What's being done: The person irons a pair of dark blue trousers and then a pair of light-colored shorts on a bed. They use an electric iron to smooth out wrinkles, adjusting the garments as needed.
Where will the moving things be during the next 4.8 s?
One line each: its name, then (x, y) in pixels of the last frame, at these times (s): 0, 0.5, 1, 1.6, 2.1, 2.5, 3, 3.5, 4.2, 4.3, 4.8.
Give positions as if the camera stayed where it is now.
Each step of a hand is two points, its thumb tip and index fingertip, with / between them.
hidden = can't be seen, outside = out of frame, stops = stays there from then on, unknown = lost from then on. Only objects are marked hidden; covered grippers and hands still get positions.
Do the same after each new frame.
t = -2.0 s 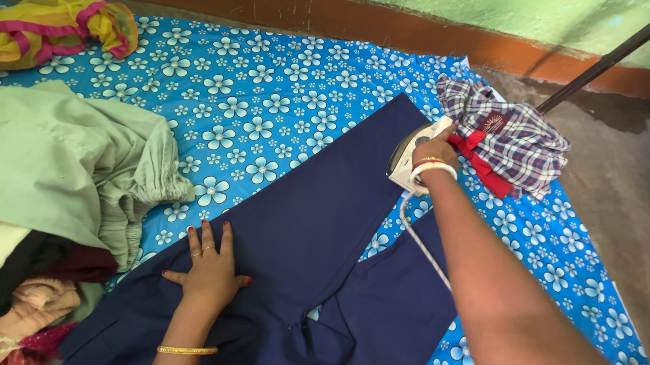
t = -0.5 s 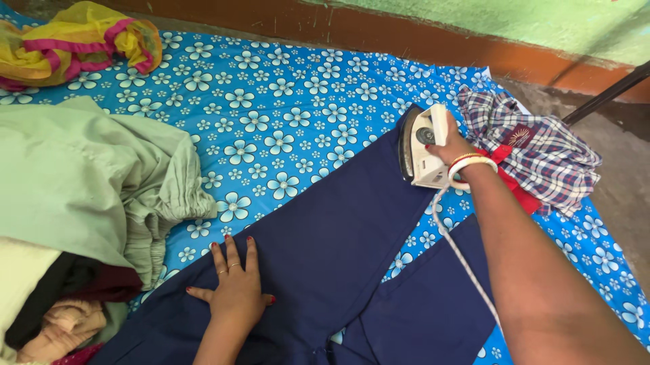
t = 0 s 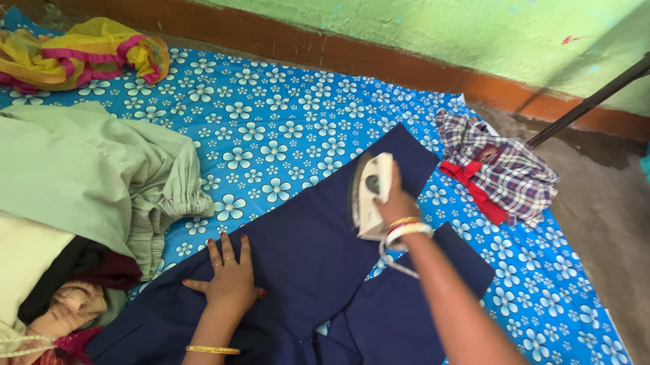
white electric iron: (373, 196) (334, 234) (350, 186) (362, 272) (464, 293) (521, 302) (604, 345) stops
dark blue trousers: (300, 269) (300, 269) (300, 269) (300, 269) (300, 296) (311, 319) (402, 339) (447, 222) (518, 182) stops
left hand: (264, 296)/(244, 238) (262, 294)/(245, 238) (264, 294)/(247, 237) (284, 290)/(258, 257) (295, 339)/(291, 311) (284, 309)/(283, 299) (400, 348)/(401, 335) outside/(415, 364) (356, 334)/(350, 307) (337, 325)/(331, 301) (167, 219)/(136, 211)
right hand: (376, 200)/(399, 160) (338, 239)/(360, 196) (354, 190)/(373, 150) (368, 272)/(370, 220) (466, 280)/(476, 244) (526, 300)/(543, 281) (455, 325)/(456, 272) (508, 183)/(518, 160) (601, 152)/(593, 133) (561, 174)/(549, 158) (414, 261)/(397, 248)

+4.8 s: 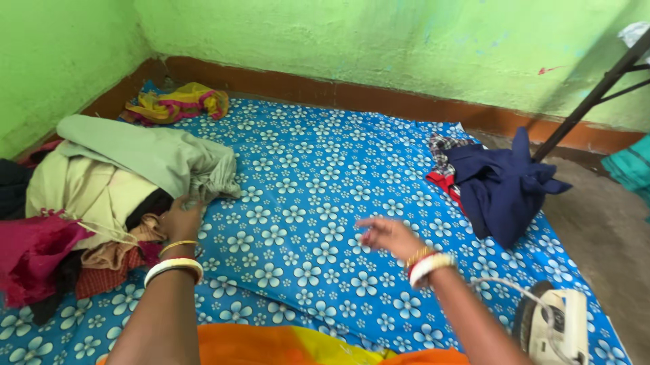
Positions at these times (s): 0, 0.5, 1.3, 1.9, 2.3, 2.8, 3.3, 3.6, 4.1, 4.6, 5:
light grey-green shorts: (162, 157) (162, 157) (152, 156) (144, 160) (163, 172) (263, 237) (265, 246) (270, 247) (317, 242) (438, 213) (438, 268)
left hand: (200, 201)/(183, 196) (198, 202)/(190, 200) (188, 224)/(189, 211) (180, 217)/(181, 220) (213, 230)/(211, 232) (364, 284)/(362, 276) (369, 302)/(366, 258) (360, 279)/(362, 259) (294, 175)/(309, 167) (409, 133)/(412, 82) (411, 167)/(398, 156)
right hand: (368, 235)/(358, 226) (370, 263)/(358, 255) (370, 266)/(358, 257) (362, 272)/(351, 265) (354, 279)/(344, 271) (359, 291)/(353, 252) (368, 277)/(362, 265) (360, 268)/(353, 256) (401, 261)/(403, 239) (536, 140)/(551, 131) (500, 198)/(532, 190)

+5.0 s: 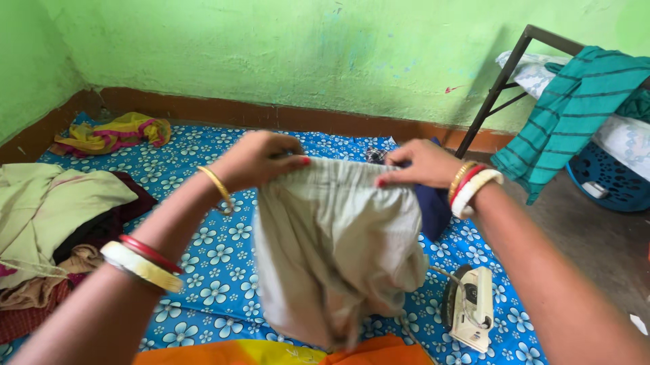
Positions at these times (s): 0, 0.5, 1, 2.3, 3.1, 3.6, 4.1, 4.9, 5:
white electric iron: (469, 306) (469, 306) (469, 306) (469, 306) (469, 306) (465, 293) (470, 281) (310, 204) (304, 211)
light grey-green shorts: (338, 243) (297, 189) (333, 189) (270, 236) (266, 239) (260, 239) stops
left hand: (305, 165)/(299, 159) (225, 106)/(212, 80) (239, 106)/(240, 111) (231, 284)/(214, 269) (224, 295)/(189, 282) (247, 316)/(254, 292) (247, 314)/(256, 293) (338, 321)/(335, 300) (342, 341)/(341, 323)
right hand: (378, 184)/(402, 177) (427, 165)/(436, 141) (435, 133)/(446, 134) (331, 299)/(332, 279) (342, 282)/(336, 276) (460, 278)/(494, 281) (471, 275)/(491, 274) (323, 215)/(331, 211) (314, 220)/(322, 217)

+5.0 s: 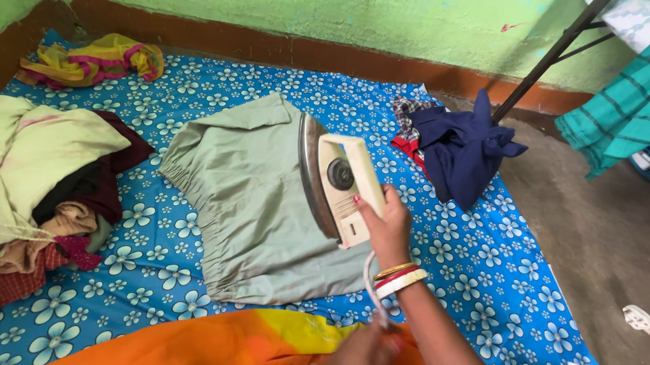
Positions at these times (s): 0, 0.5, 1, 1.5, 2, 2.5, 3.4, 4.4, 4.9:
white electric iron: (340, 182) (293, 241) (293, 245) (379, 223) (308, 245) (355, 230) (304, 214) (340, 225) (346, 222)
left hand: (381, 337)/(374, 311) (269, 286)/(258, 267) (265, 292)/(255, 230) (266, 281)/(252, 231) (252, 232)/(228, 201) (274, 253)/(264, 246) (270, 266)/(259, 262) (269, 268)/(260, 273) (270, 267)/(259, 276)
right hand: (357, 199)/(367, 194) (309, 252)/(322, 243) (305, 252)/(314, 227) (391, 228)/(405, 208) (325, 251)/(335, 227) (365, 233)/(380, 213) (314, 218)/(323, 194) (355, 230)/(365, 207) (358, 229)/(371, 207)

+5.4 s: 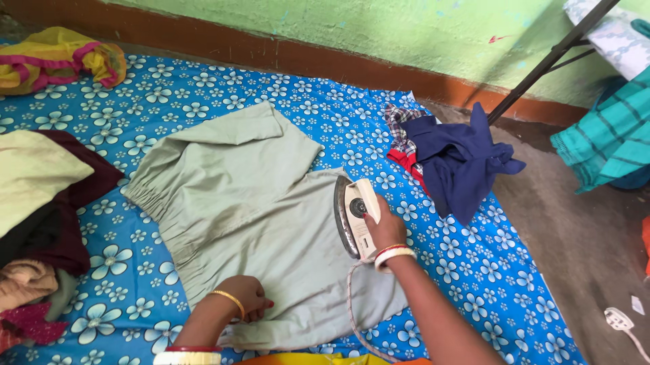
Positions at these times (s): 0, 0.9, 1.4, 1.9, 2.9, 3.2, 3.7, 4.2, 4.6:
white electric iron: (356, 217) (399, 266) (327, 265) (324, 254) (319, 244) (325, 214) (348, 210) (359, 253) (360, 215)
right hand: (366, 216)/(377, 194) (406, 266)/(422, 244) (336, 264)/(348, 237) (331, 251)/(345, 227) (328, 244)/(341, 217) (333, 211)/(345, 187) (357, 205)/(369, 184) (368, 253)/(383, 228) (368, 212)/(381, 191)

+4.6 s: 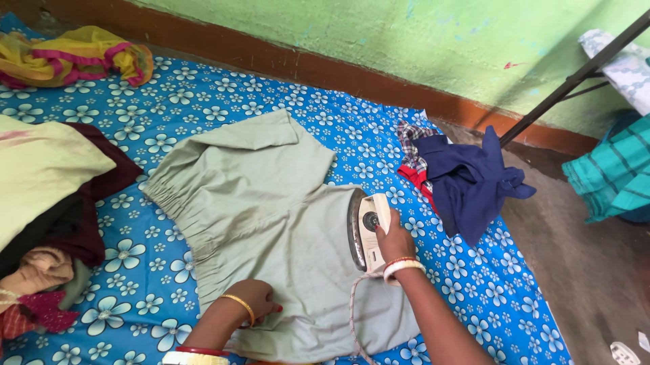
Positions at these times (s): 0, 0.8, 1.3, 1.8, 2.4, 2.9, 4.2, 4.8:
white electric iron: (370, 230) (335, 236) (324, 263) (265, 255) (284, 224) (298, 227) (330, 192) (336, 219)
left hand: (280, 310)/(263, 316) (283, 303)/(268, 303) (250, 281)/(233, 239) (249, 283)/(233, 240) (250, 283)/(233, 240) (251, 280)/(234, 238) stops
right hand: (378, 229)/(392, 208) (341, 233)/(354, 213) (333, 258)/(345, 234) (275, 250)/(283, 218) (291, 220)/(302, 193) (307, 223)/(318, 196) (336, 185)/(351, 169) (342, 215)/(358, 195)

